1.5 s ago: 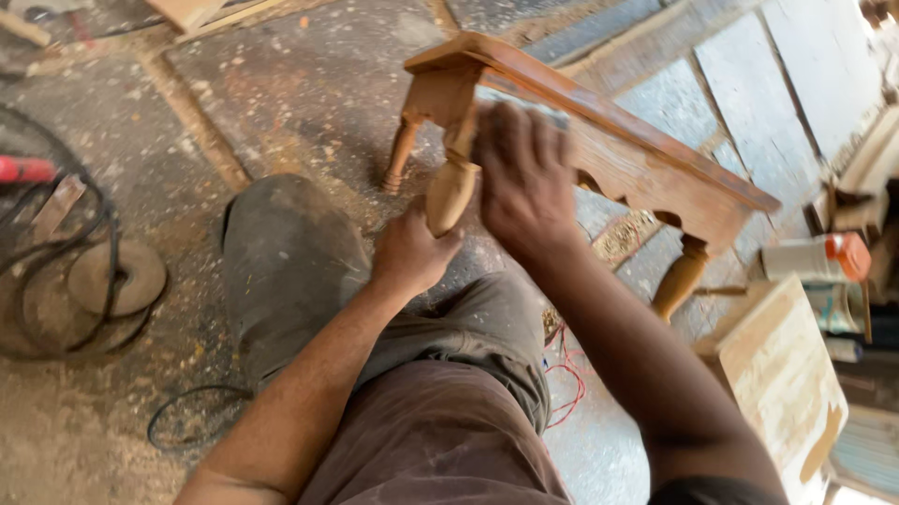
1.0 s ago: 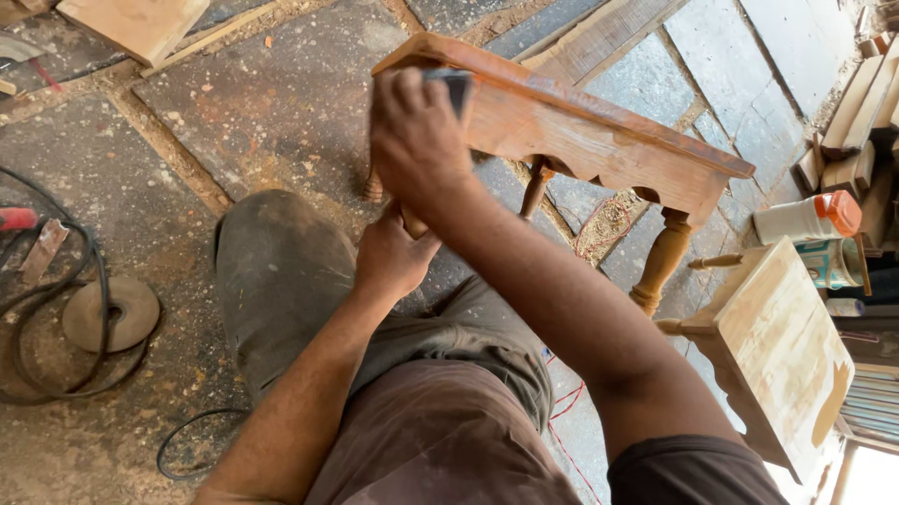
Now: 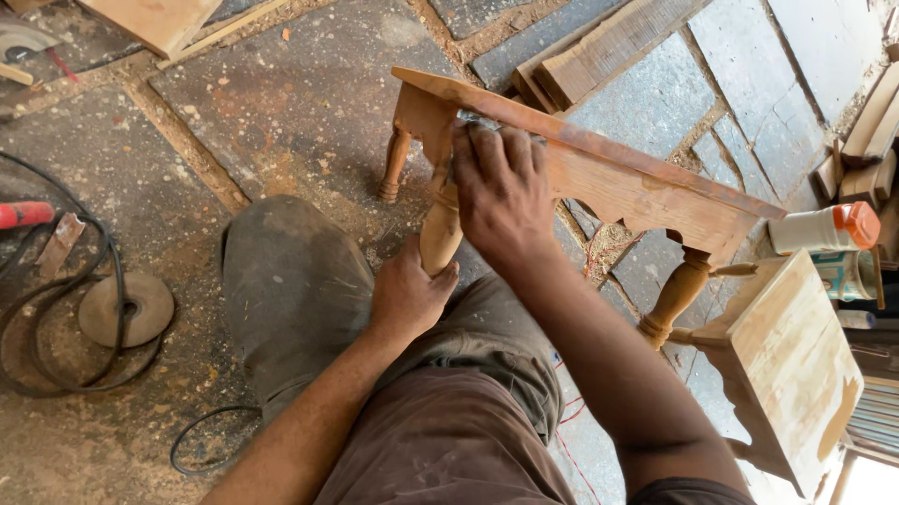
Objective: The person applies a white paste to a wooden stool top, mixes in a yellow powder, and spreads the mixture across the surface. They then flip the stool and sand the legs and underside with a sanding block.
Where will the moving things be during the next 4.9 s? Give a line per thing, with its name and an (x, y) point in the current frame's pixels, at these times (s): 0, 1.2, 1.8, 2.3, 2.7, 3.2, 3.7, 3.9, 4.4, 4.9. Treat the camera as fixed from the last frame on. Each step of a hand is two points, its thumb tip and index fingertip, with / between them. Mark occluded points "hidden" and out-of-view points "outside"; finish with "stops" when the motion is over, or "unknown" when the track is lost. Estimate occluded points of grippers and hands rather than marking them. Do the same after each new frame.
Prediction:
wooden stool with orange-brown top: (583, 175) (593, 178) (588, 166) (585, 166) (586, 161) (589, 172) (573, 164) (575, 161) (580, 162) (556, 148)
flat metal putty scraper: (485, 123) (506, 128) (522, 175) (495, 111) (488, 105) (483, 109) (496, 121) (499, 107) (497, 111) (553, 304)
left hand: (456, 265)/(432, 248) (457, 263)/(433, 245) (457, 258)/(437, 240) (463, 259)/(441, 241) (457, 254)/(436, 239) (459, 254)/(437, 242) (459, 258)/(438, 245) (457, 256)/(436, 240) (457, 255)/(440, 249) (447, 242)/(431, 230)
right hand: (464, 166)/(462, 116) (447, 164)/(455, 127) (502, 200)/(504, 186) (515, 155)/(518, 123) (476, 144)/(481, 131) (491, 148)/(484, 115) (466, 174)/(469, 121) (470, 150)/(470, 103) (483, 147)/(475, 102) (573, 308)/(567, 291)

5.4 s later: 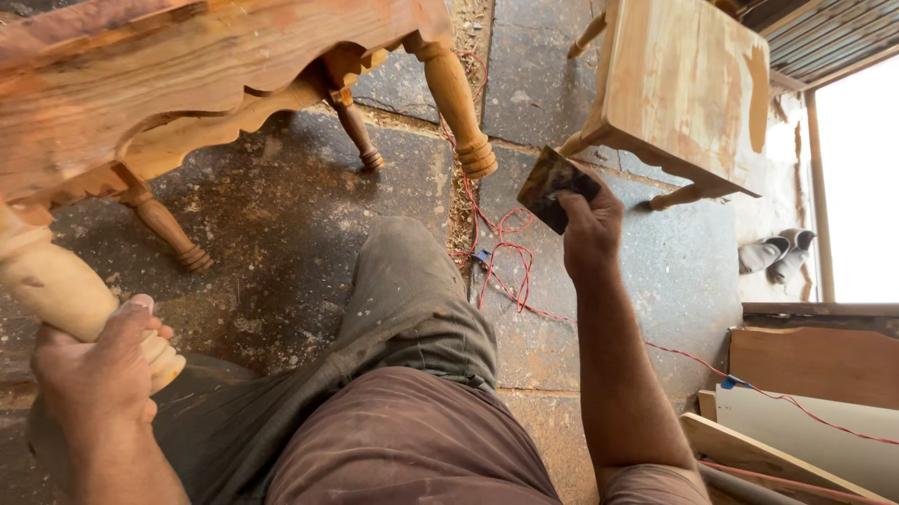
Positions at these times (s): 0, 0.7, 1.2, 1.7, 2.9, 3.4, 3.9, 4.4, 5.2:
wooden stool with orange-brown top: (211, 91) (229, 138) (175, 163) (257, 153) (297, 105) (357, 84) (318, 52) (193, 86) outside
flat metal putty scraper: (556, 188) (548, 302) (524, 346) stops
left hand: (139, 300)/(115, 299) (141, 269)/(119, 270) (135, 289)/(113, 296) (57, 271)/(39, 270) (125, 179)/(57, 138) (181, 144)/(130, 113) (141, 98)/(98, 70) (52, 167)/outside (28, 247)/(35, 233)
right hand: (562, 196)/(555, 177) (556, 292)/(553, 289) (568, 159)/(566, 168) (454, 189)/(466, 187) (433, 206)/(446, 189) (471, 164)/(497, 161) (438, 135)/(469, 144) (339, 141)/(365, 145) (246, 319)/(250, 315)

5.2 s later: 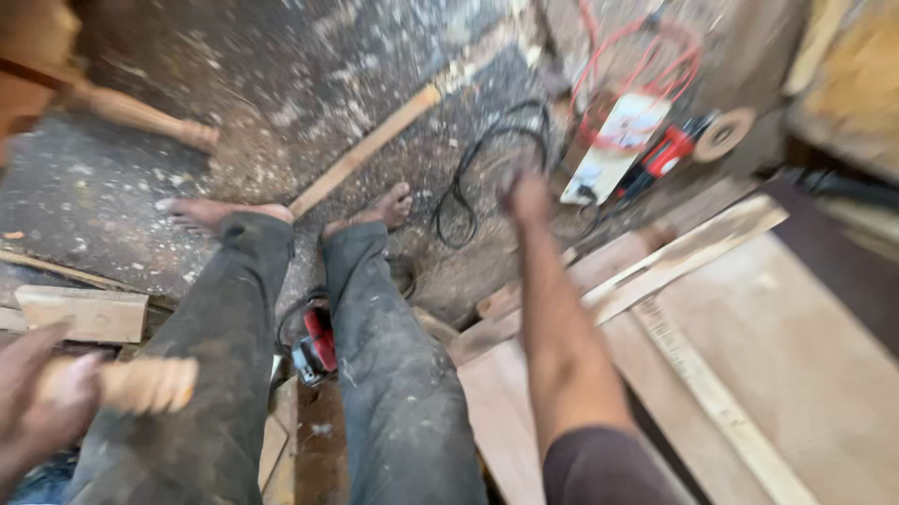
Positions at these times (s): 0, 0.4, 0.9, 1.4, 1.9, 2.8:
wooden stool with orange-brown top: (42, 98) outside hidden hidden hidden (558, 302)
small piece of sandpaper: hidden hidden (510, 416) (543, 348) (494, 385) (430, 433)
left hand: (239, 300)/(235, 280) (187, 349)/(188, 330) outside (582, 452)/(628, 459) (425, 262)/(431, 253) (497, 459)/(543, 483)
right hand: (508, 173)/(514, 165) (484, 116)/(494, 77) (490, 426)/(478, 399) (524, 366)/(535, 338) (430, 218)/(443, 191) (431, 441)/(419, 414)

